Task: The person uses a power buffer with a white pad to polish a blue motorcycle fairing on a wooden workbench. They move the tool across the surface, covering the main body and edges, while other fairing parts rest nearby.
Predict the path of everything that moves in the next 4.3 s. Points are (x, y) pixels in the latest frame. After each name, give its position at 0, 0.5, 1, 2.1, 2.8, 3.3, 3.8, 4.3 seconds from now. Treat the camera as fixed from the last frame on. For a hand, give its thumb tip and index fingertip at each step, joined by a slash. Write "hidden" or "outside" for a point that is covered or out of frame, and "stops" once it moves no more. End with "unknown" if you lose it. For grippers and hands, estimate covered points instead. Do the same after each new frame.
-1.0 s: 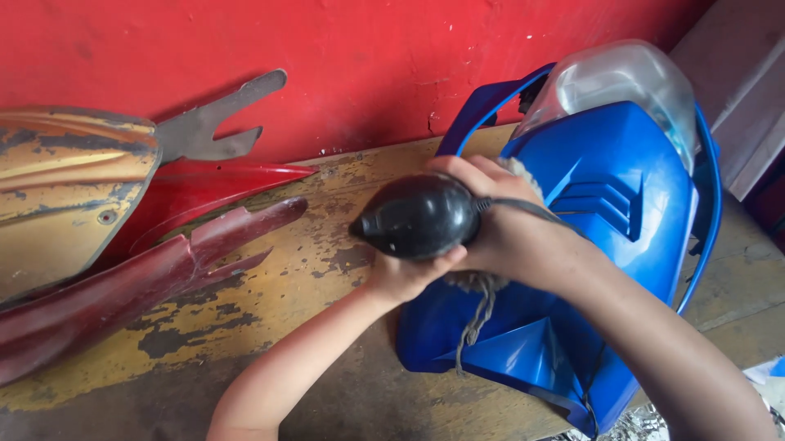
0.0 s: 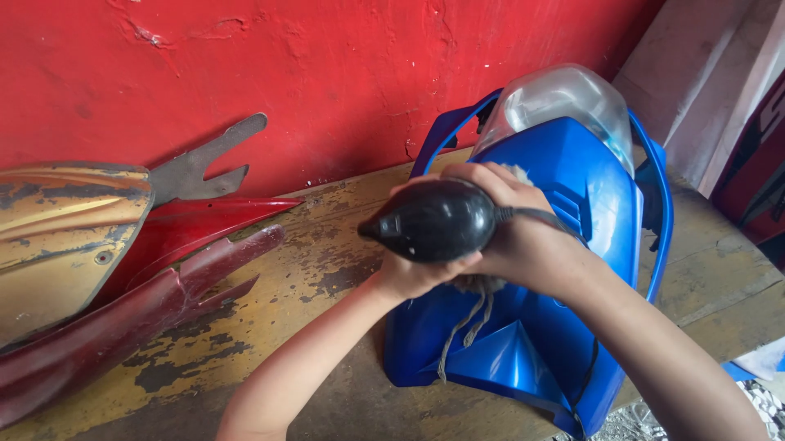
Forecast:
black power buffer with white pad: (451, 223) (487, 245) (528, 272) (596, 314) (608, 359) (633, 389) (612, 390) (527, 377)
left hand: (472, 259)/(448, 200) (501, 262)/(470, 213) (522, 276)/(515, 250) (606, 330)/(614, 295) (615, 387)/(632, 349) outside/(681, 385) outside/(657, 372) (541, 429)/(542, 346)
right hand: (444, 267)/(441, 176) (474, 280)/(471, 216) (518, 294)/(530, 258) (585, 322)/(604, 303) (601, 365)/(615, 345) (627, 397)/(667, 383) (617, 421)/(656, 383) (523, 396)/(549, 349)

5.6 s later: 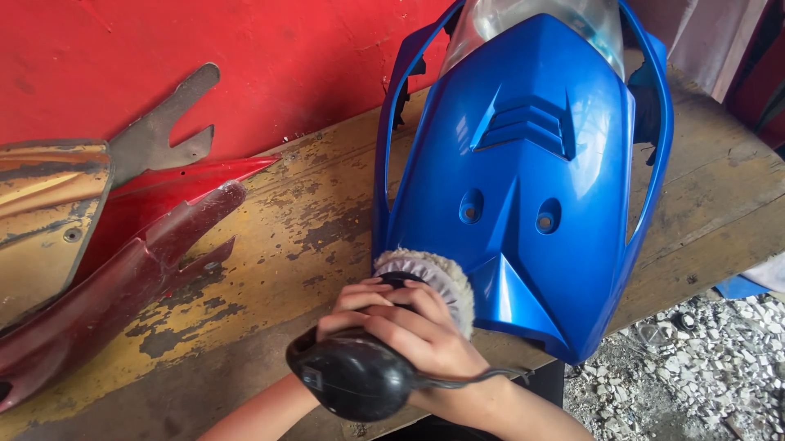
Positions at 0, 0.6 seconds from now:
black power buffer with white pad: (380, 343) (445, 339)
left hand: (397, 342)/(376, 319) (444, 349)/(440, 330)
right hand: (382, 379)/(365, 326) (443, 370)/(442, 343)

